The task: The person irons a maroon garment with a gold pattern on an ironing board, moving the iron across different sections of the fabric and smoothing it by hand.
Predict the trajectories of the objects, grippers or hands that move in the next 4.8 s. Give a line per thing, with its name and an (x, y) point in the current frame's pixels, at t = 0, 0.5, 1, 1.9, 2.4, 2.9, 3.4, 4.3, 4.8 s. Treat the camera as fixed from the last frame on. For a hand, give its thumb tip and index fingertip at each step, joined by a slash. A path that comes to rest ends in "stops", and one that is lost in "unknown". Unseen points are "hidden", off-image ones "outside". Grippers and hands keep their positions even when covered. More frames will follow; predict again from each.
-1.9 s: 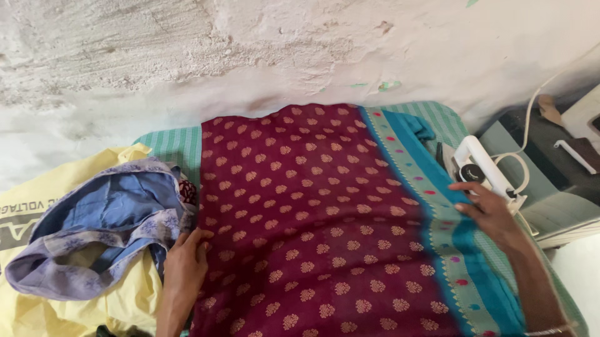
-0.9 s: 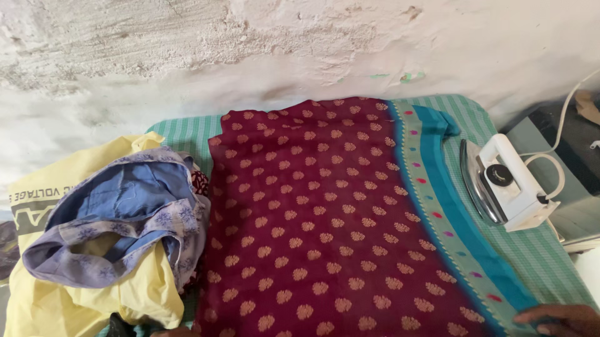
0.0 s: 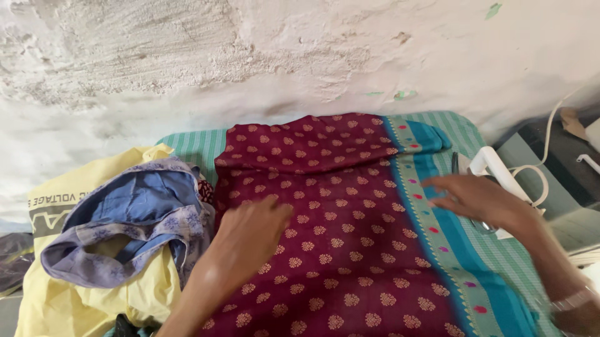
maroon and gold sari with teal border: (347, 229) (342, 215) (337, 211) (339, 217) stops
white electric iron: (490, 184) (490, 184) (490, 184) (490, 184) (490, 184) (490, 184) (488, 185) (458, 182) (359, 222)
left hand: (278, 227)/(281, 219) (285, 171)/(281, 170) (278, 162)/(268, 142) (300, 170)/(291, 160) (293, 171)/(285, 153) (295, 171)/(286, 145) (291, 169)/(284, 151) (370, 212)/(368, 188) (273, 169)/(265, 163)
right hand: (429, 202)/(425, 184) (399, 159)/(396, 148) (399, 155)/(412, 131) (482, 158)/(500, 146) (433, 166)/(438, 170) (442, 165)/(445, 165) (473, 154)/(490, 143) (457, 172)/(468, 152) (362, 223)/(356, 205)

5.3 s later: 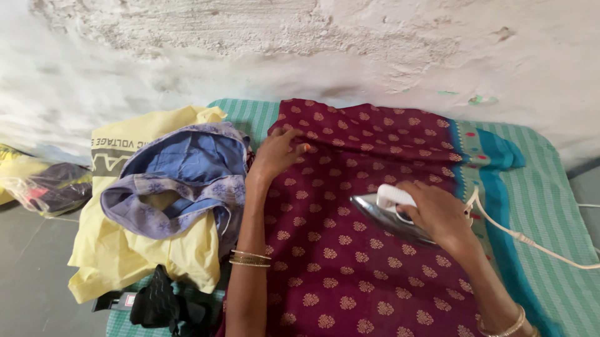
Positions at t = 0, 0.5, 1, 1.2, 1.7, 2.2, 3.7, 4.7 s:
white electric iron: (401, 214) (351, 228) (320, 233) (312, 232) (303, 223) (302, 228) (304, 160) (322, 165)
left hand: (309, 147)/(299, 133) (293, 140)/(282, 122) (286, 137)/(274, 116) (284, 137)/(273, 116) (276, 135)/(264, 116) (274, 135)/(262, 117) (274, 138)/(264, 119) (276, 140)/(265, 121)
right hand: (399, 207)/(399, 192) (346, 221)/(345, 201) (314, 234)/(310, 210) (305, 231)/(300, 210) (290, 219)/(294, 197) (291, 228)/(292, 206) (292, 145)/(296, 131) (311, 148)/(321, 131)

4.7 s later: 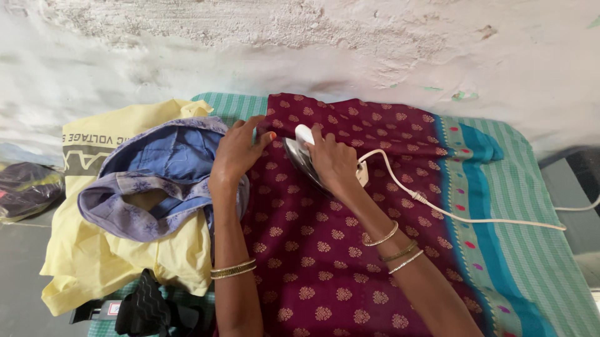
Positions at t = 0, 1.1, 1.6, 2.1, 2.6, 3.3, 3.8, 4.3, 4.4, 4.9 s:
white electric iron: (317, 161) (404, 205) (439, 194) (421, 231) (464, 200) (500, 206) (476, 243) (451, 244) (443, 244) (388, 236)
left hand: (274, 135)/(261, 115) (305, 180)/(282, 143) (306, 181)/(283, 141) (306, 181)/(283, 141) (304, 182)/(283, 141) (304, 181)/(284, 142) (301, 179)/(283, 141) (299, 179)/(280, 141) (299, 178)/(280, 141) (296, 162)/(280, 141)
right hand: (307, 143)/(316, 127) (404, 193)/(412, 176) (443, 175)/(454, 161) (423, 226)/(426, 203) (468, 184)/(478, 170) (507, 186)/(519, 175) (485, 235)/(487, 214) (461, 237)/(457, 211) (455, 237)/(447, 210) (400, 232)/(394, 205)

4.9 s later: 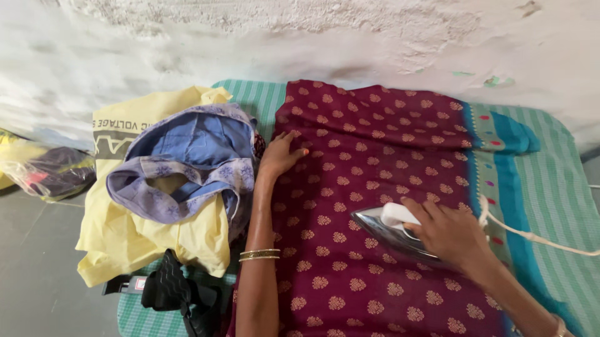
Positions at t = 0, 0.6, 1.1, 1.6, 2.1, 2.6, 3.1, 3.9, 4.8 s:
white electric iron: (398, 230) (344, 227) (323, 230) (310, 216) (298, 216) (303, 214) (308, 158) (313, 147) (333, 154)
left hand: (307, 152)/(292, 131) (308, 139)/(292, 110) (302, 136)/(284, 107) (298, 135)/(278, 104) (295, 134)/(276, 104) stops
right hand: (412, 226)/(406, 198) (345, 229)/(339, 202) (320, 231)/(311, 207) (309, 215)/(309, 191) (292, 216)/(290, 190) (297, 213)/(296, 189) (305, 147)/(303, 129) (301, 136)/(312, 121) (326, 138)/(334, 126)

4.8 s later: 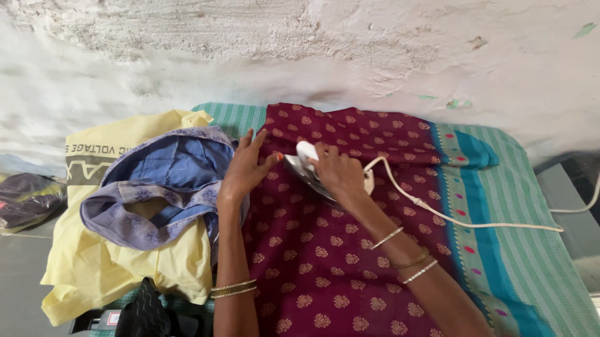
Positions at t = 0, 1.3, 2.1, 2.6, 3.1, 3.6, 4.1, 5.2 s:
white electric iron: (321, 172) (429, 203) (389, 251) (439, 224) (439, 220) (439, 221) (437, 225) (366, 255)
left hand: (282, 157)/(263, 130) (302, 167)/(284, 148) (299, 166)/(285, 147) (309, 164)/(288, 144) (385, 202)/(368, 173) (359, 187)/(342, 166) (307, 170)/(292, 152) (305, 173)/(290, 154)
right hand: (314, 158)/(321, 147) (429, 186)/(441, 177) (394, 245)/(398, 241) (437, 207)/(443, 200) (439, 201)/(450, 203) (439, 201)/(450, 204) (435, 205)/(445, 205) (367, 249)/(364, 230)

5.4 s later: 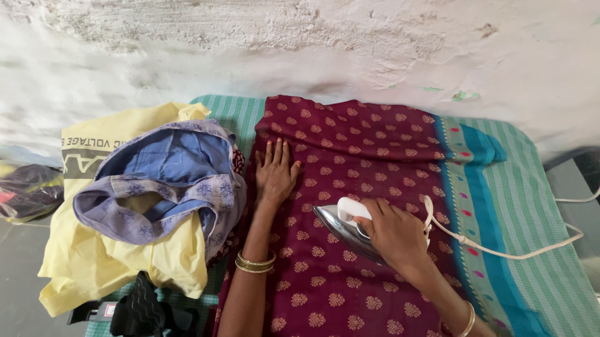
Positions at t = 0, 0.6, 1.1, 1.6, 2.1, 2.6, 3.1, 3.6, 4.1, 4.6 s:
white electric iron: (358, 228) (356, 251) (401, 212) (387, 231) (404, 210) (411, 223) (429, 203) (471, 200) (470, 203) (494, 207)
right hand: (356, 219)/(365, 206) (352, 249)/(366, 236) (402, 199)/(414, 197) (386, 220)/(402, 220) (401, 195)/(416, 193) (406, 207)/(422, 207) (428, 182)/(445, 188) (473, 170)/(490, 177) (470, 175)/(484, 185) (496, 179)/(512, 190)

